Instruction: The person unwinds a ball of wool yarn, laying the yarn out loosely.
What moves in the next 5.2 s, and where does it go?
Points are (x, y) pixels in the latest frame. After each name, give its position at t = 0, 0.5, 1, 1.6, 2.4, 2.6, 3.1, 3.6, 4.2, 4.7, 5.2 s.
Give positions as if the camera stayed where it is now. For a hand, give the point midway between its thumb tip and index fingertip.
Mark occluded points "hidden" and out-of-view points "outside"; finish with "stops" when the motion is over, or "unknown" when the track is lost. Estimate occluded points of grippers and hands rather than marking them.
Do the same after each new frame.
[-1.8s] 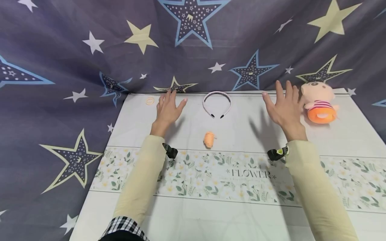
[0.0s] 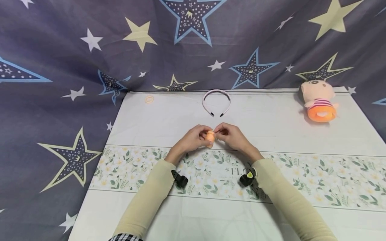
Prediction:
orange yarn ball: (210, 137) (210, 131) (207, 127) (195, 124) (184, 121) (182, 119) (179, 118) (177, 117) (181, 119) (183, 119) (188, 120)
left hand: (208, 136) (207, 129) (202, 126) (189, 123) (178, 120) (177, 118) (173, 117) (172, 116) (175, 117) (178, 117) (182, 117)
right hand: (211, 133) (212, 127) (219, 122) (236, 120) (267, 118) (275, 120) (299, 126) (324, 133) (319, 137) (298, 123) (238, 116)

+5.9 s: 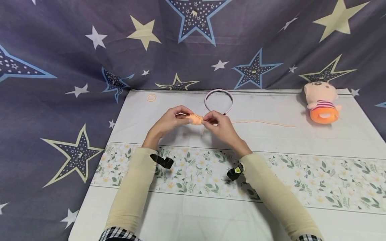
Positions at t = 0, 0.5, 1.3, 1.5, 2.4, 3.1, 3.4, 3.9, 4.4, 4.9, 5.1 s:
orange yarn ball: (195, 120) (193, 118) (190, 115) (191, 116) (186, 108) (190, 115) (191, 116) (190, 117) (184, 117) stops
left hand: (189, 117) (187, 116) (182, 111) (183, 113) (177, 106) (181, 111) (183, 112) (184, 114) (179, 111) stops
right hand: (199, 121) (209, 116) (223, 117) (227, 114) (236, 117) (244, 112) (243, 111) (244, 109) (248, 108) (255, 107) (259, 107)

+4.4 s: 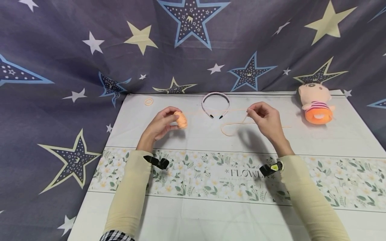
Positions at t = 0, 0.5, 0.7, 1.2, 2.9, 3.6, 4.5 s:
orange yarn ball: (181, 120) (180, 120) (180, 120) (182, 119) (171, 118) (180, 118) (183, 117)
left hand: (177, 114) (177, 114) (178, 117) (179, 117) (168, 114) (178, 115) (180, 114)
right hand: (244, 110) (251, 109) (255, 108) (261, 110) (328, 132) (218, 119) (199, 120)

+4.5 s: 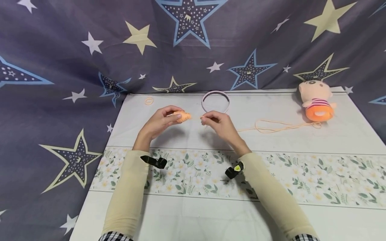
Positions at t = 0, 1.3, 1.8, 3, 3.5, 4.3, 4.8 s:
orange yarn ball: (183, 116) (174, 116) (170, 116) (172, 115) (178, 115) (182, 115) (183, 116)
left hand: (179, 114) (171, 113) (166, 113) (168, 111) (174, 112) (178, 113) (179, 114)
right hand: (198, 119) (289, 106) (335, 119) unknown

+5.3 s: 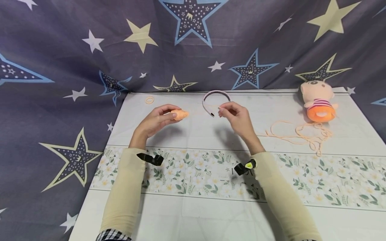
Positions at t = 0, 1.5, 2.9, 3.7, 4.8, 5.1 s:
left hand: (175, 112) (172, 112) (165, 111) stops
right hand: (216, 109) (310, 115) (364, 131) (370, 135) (361, 145) (354, 146)

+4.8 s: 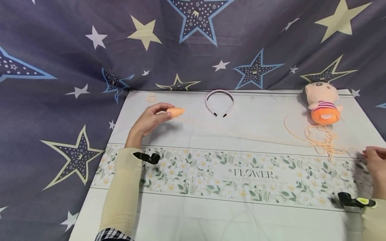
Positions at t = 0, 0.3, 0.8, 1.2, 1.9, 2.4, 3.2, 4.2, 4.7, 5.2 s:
orange yarn ball: (176, 112) (176, 112) (180, 110) (186, 111) (189, 111) (188, 111) (185, 123) (176, 119) (175, 118) (176, 114)
left hand: (170, 111) (169, 110) (172, 109) (177, 109) (180, 109) (180, 110) (181, 113) (176, 114) stops
right hand: (365, 148) (358, 149) (319, 122) (241, 114) (184, 125) (198, 115) (201, 109) (243, 99) (279, 101) (302, 108)

